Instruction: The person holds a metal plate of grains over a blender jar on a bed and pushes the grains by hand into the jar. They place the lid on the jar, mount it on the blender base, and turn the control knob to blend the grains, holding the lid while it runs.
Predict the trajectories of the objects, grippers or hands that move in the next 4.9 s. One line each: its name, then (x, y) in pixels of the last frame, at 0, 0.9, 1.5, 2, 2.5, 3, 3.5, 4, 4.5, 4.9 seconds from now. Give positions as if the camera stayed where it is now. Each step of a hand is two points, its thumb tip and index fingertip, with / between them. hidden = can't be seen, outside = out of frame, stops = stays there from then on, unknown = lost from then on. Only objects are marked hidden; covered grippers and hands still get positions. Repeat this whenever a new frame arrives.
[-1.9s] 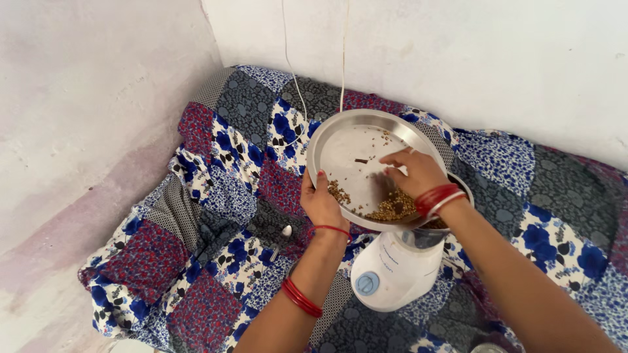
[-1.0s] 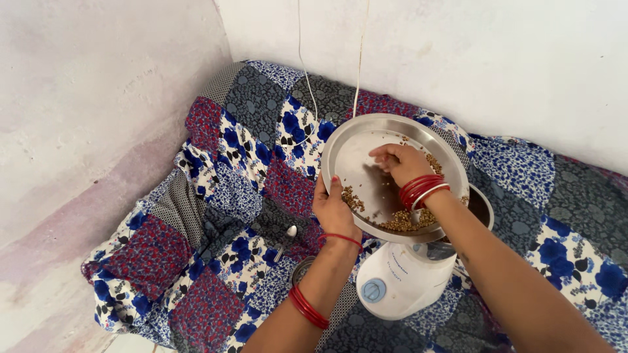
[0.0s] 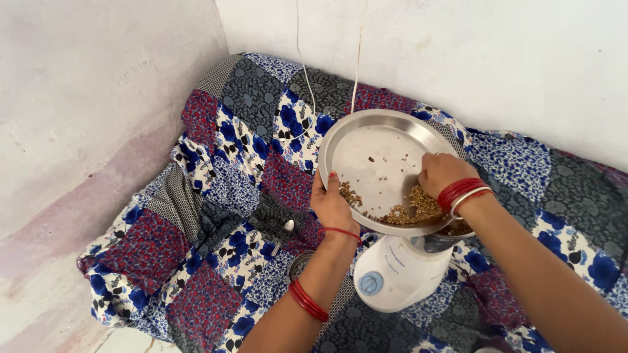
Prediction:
pile of brown grains: (417, 206) (406, 214) (399, 217) (407, 216) (414, 211) (437, 193) (435, 190) (423, 199) (415, 193) (419, 188)
right hand: (424, 170)/(430, 169) (384, 166)/(373, 163) (396, 214)/(393, 211) (410, 210)/(406, 207) (381, 153)/(375, 151) (382, 187)/(360, 181) (394, 220)/(388, 218) (414, 204)/(415, 172) (433, 190)/(428, 185) (414, 206)/(434, 161)

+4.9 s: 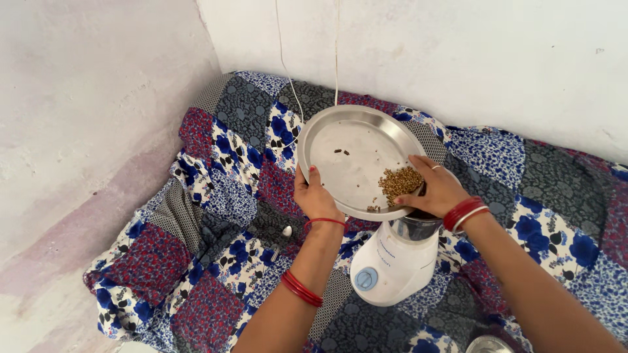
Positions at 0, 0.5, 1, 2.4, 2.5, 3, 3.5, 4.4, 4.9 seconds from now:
pile of brown grains: (400, 183) (396, 185) (386, 187) (400, 193) (399, 195) (404, 185) (392, 200) (399, 192) (399, 189)
right hand: (397, 200)/(412, 156) (413, 179)/(410, 177) (375, 193)/(379, 172) (420, 187)/(398, 179) (419, 186)/(396, 179) (393, 214)/(371, 208) (404, 193)/(383, 188) (404, 182)/(408, 165) (390, 200)/(395, 185)

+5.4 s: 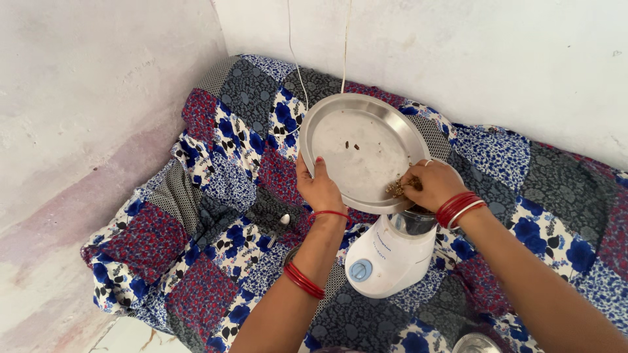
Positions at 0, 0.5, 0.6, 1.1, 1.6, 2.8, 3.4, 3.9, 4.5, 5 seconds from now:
pile of brown grains: (400, 187) (403, 185) (403, 185) (397, 190) (391, 200) (405, 191) (394, 193) (402, 201) (398, 195) (401, 192)
right hand: (407, 187)/(408, 183) (417, 175)/(413, 159) (409, 173)/(408, 157) (411, 186)/(390, 178) (395, 196)/(387, 196) (421, 194)/(405, 180) (408, 180)/(386, 173) (416, 197)/(393, 195) (417, 196)/(388, 188) (421, 193)/(395, 187)

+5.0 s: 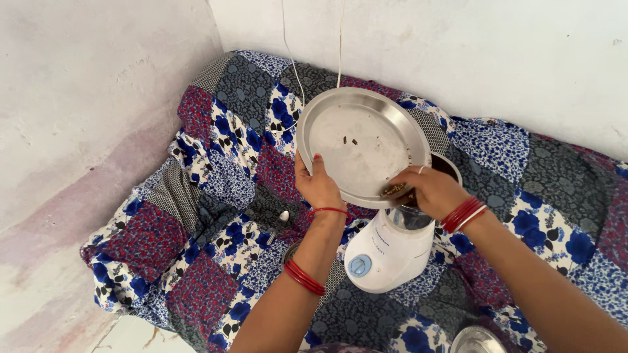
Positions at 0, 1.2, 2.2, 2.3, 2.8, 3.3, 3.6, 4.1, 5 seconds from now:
pile of brown grains: (394, 189) (404, 178) (399, 198) (406, 196) (429, 197) stops
right hand: (420, 189)/(394, 183) (427, 168)/(409, 148) (405, 197)/(394, 193) (415, 194)/(405, 192) (439, 201)/(421, 196) (421, 168)/(410, 150) (433, 177)/(413, 176) (427, 177)/(405, 166) (412, 188)/(406, 188)

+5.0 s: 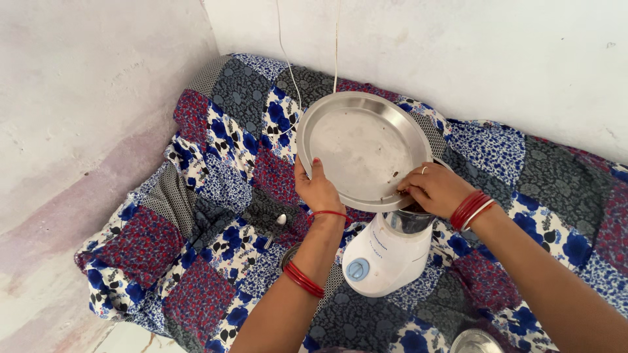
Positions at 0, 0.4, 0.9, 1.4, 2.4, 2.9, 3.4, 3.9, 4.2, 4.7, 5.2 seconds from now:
large round steel plate: (365, 151) (364, 152) (367, 152) (366, 152) (363, 150) (357, 150) (361, 153) (453, 170) (525, 192) (590, 241) (566, 288)
left hand: (317, 159)/(305, 146) (318, 159)/(306, 145) (319, 160)/(309, 146) (318, 160)/(308, 146) (314, 159)/(303, 146) (311, 157)/(302, 144) (307, 169)/(298, 156) (381, 174)/(377, 158) (443, 191)/(441, 173) (507, 238)/(508, 223) (495, 295)/(493, 283)
right hand: (410, 190)/(403, 190) (402, 187)/(403, 189) (412, 184)/(395, 183) (409, 200)/(391, 198) (417, 193)/(396, 187) (442, 191)/(429, 188) (445, 181)/(441, 170) (502, 199)/(488, 197) (586, 229)/(563, 220) outside/(620, 272) outside/(591, 332)

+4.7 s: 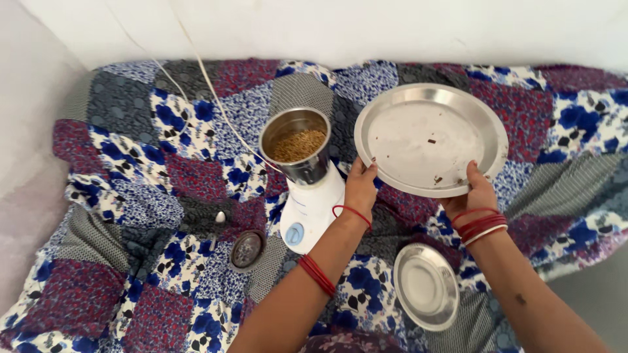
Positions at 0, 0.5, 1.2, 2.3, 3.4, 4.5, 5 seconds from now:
large round steel plate: (431, 140) (439, 184) (445, 192) (346, 55) (290, 90) (99, 271) (85, 280)
left hand: (375, 161)/(375, 149) (393, 213)/(391, 203) (393, 218)/(396, 210) (325, 144)/(321, 128) (260, 176)/(247, 156) (65, 338)/(51, 333) (53, 333)/(53, 320)
right hand: (474, 163)/(460, 156) (486, 214)/(466, 212) (522, 216)/(503, 204) (377, 89)/(400, 39) (328, 126)/(342, 71) (134, 269)/(150, 230) (116, 265)/(130, 244)

